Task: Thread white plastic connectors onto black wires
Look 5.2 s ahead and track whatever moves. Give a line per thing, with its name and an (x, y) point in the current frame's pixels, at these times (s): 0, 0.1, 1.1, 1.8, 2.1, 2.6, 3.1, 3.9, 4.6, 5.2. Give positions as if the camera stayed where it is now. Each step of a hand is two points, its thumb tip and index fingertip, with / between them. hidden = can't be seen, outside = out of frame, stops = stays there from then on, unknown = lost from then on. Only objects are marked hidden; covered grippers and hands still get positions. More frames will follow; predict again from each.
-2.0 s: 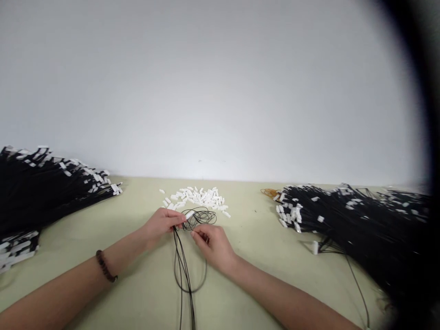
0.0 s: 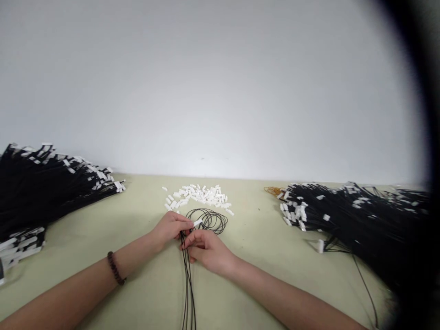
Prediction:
left hand: (195, 224)/(195, 231) (195, 223)/(195, 231) (195, 224)/(195, 231) (196, 224)/(194, 232) (194, 222)/(192, 230) (191, 219)/(190, 224) (190, 216)/(190, 223) (191, 217)/(191, 223) (192, 217)/(192, 224) (193, 218)/(194, 225)
right hand: (190, 249)/(186, 248) (187, 250)/(187, 246) (190, 252)/(189, 246) (195, 255)/(191, 249) (218, 237)/(209, 244) (271, 170)/(262, 167) (205, 228)/(205, 234) (201, 233)/(202, 239) (202, 233)/(201, 240) (205, 232)/(205, 242)

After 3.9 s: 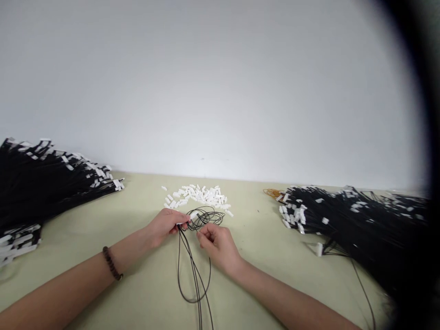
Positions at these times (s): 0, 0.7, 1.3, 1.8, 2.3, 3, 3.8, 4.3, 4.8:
black wire harness with white connectors: (195, 219) (195, 219) (198, 220) (199, 223) (183, 195) (196, 225) (194, 222) stops
left hand: (191, 217)/(191, 223) (192, 217)/(191, 224) (193, 218)/(194, 226) (197, 226)/(196, 236) (177, 192)/(178, 198) (193, 226)/(189, 234) (189, 219)/(190, 226) stops
right hand: (201, 234)/(201, 240) (202, 233)/(201, 241) (205, 233)/(205, 242) (203, 236)/(202, 243) (203, 245)/(200, 251) (191, 247)/(194, 259) (273, 182)/(262, 172) (203, 228)/(201, 234) (200, 234)/(204, 246)

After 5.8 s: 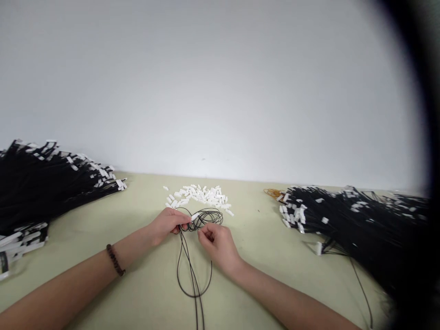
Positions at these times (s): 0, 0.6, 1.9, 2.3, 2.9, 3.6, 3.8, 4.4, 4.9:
black wire harness with white connectors: (196, 220) (200, 223) (199, 244) (196, 239) (202, 232) (195, 227) (197, 222) (197, 218) (195, 218)
left hand: (192, 218)/(192, 225) (197, 226)/(191, 238) (185, 223)/(187, 230) (195, 237)/(194, 244) (196, 231)/(192, 240) (192, 221)/(191, 228) (192, 220)/(191, 226) (192, 216)/(191, 225) (190, 213)/(189, 223)

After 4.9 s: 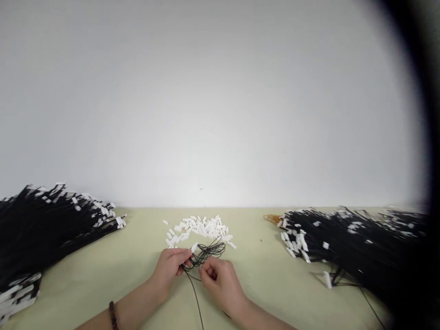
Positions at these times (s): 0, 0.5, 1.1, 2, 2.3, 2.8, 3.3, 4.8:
black wire harness with white connectors: (198, 253) (198, 252) (200, 252) (202, 257) (201, 252) (187, 239) (203, 279) (200, 256)
left hand: (192, 248)/(192, 260) (193, 249)/(194, 259) (194, 250)/(194, 261) (198, 258)/(198, 271) (195, 249)/(197, 259) (184, 231)/(184, 235) (189, 264)/(188, 273) (192, 253)/(191, 260)

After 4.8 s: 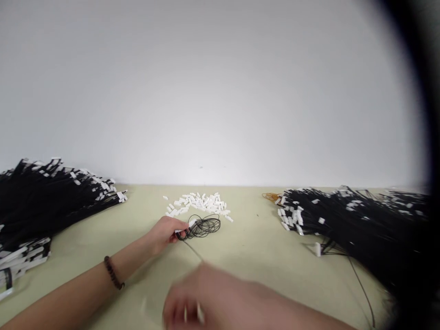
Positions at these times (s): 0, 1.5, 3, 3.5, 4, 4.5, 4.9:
black wire harness with white connectors: (196, 227) (196, 226) (200, 226) (202, 226) (194, 217) (184, 203) (175, 196)
left hand: (189, 225)/(188, 231) (189, 223)/(191, 229) (195, 228)/(196, 238) (198, 231)/(199, 243) (188, 215)/(190, 221) (175, 196)/(178, 199) (168, 190)/(168, 191)

